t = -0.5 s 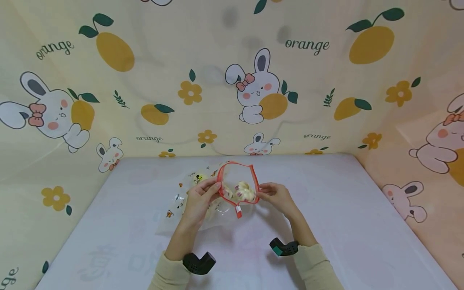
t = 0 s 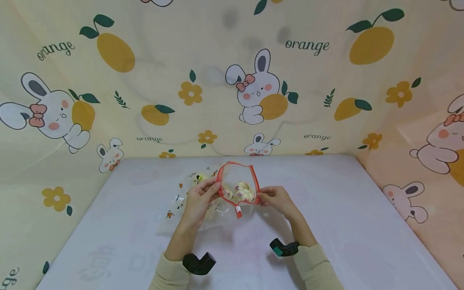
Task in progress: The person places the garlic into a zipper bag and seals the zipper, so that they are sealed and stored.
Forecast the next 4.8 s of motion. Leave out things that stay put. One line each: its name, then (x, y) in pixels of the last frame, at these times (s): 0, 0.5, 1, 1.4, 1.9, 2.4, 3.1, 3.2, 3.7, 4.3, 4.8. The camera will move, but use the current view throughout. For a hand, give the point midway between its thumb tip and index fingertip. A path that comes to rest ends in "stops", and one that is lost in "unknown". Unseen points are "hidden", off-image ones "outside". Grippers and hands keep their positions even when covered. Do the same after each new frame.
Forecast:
left hand: (225, 182) (225, 183) (224, 183) (226, 184) (231, 189) (245, 198) (256, 205) (257, 205) (256, 201) (258, 203) (258, 211)
right hand: (261, 194) (260, 195) (260, 194) (261, 191) (259, 187) (260, 187) (261, 190) (261, 190) (263, 192) (268, 203) (269, 216)

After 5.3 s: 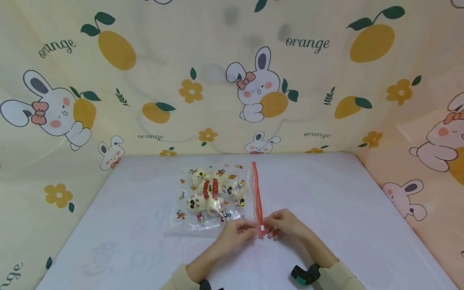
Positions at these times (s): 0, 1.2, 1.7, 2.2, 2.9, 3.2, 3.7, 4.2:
left hand: (262, 230) (269, 239) (268, 232) (269, 230) (269, 233) stops

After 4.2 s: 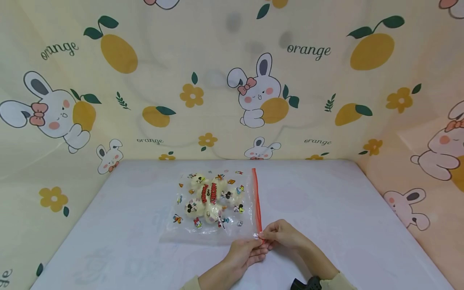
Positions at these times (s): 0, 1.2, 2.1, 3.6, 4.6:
right hand: (264, 238) (263, 234) (261, 229) (260, 225) (259, 222)

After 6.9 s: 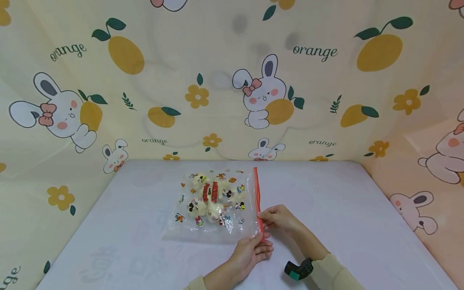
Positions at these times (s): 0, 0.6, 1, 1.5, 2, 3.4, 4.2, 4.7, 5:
right hand: (262, 217) (261, 216) (261, 215) (260, 213) (261, 212) (260, 207) (261, 205) stops

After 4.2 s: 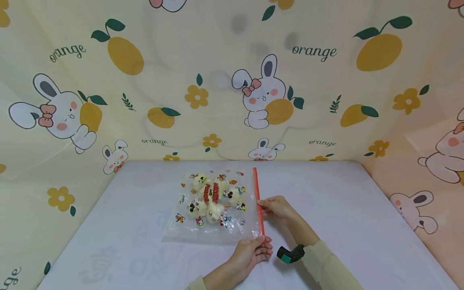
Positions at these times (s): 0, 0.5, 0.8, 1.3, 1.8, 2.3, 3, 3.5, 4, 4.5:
right hand: (261, 205) (261, 202) (261, 202) (261, 201) (261, 200) (262, 198) (262, 197) (262, 195) stops

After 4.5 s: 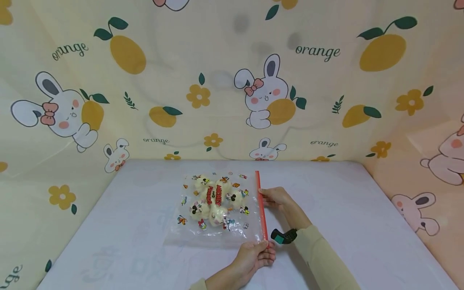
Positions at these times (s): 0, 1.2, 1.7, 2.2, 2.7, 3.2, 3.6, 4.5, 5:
right hand: (263, 192) (263, 188) (263, 187) (263, 186) (263, 185) stops

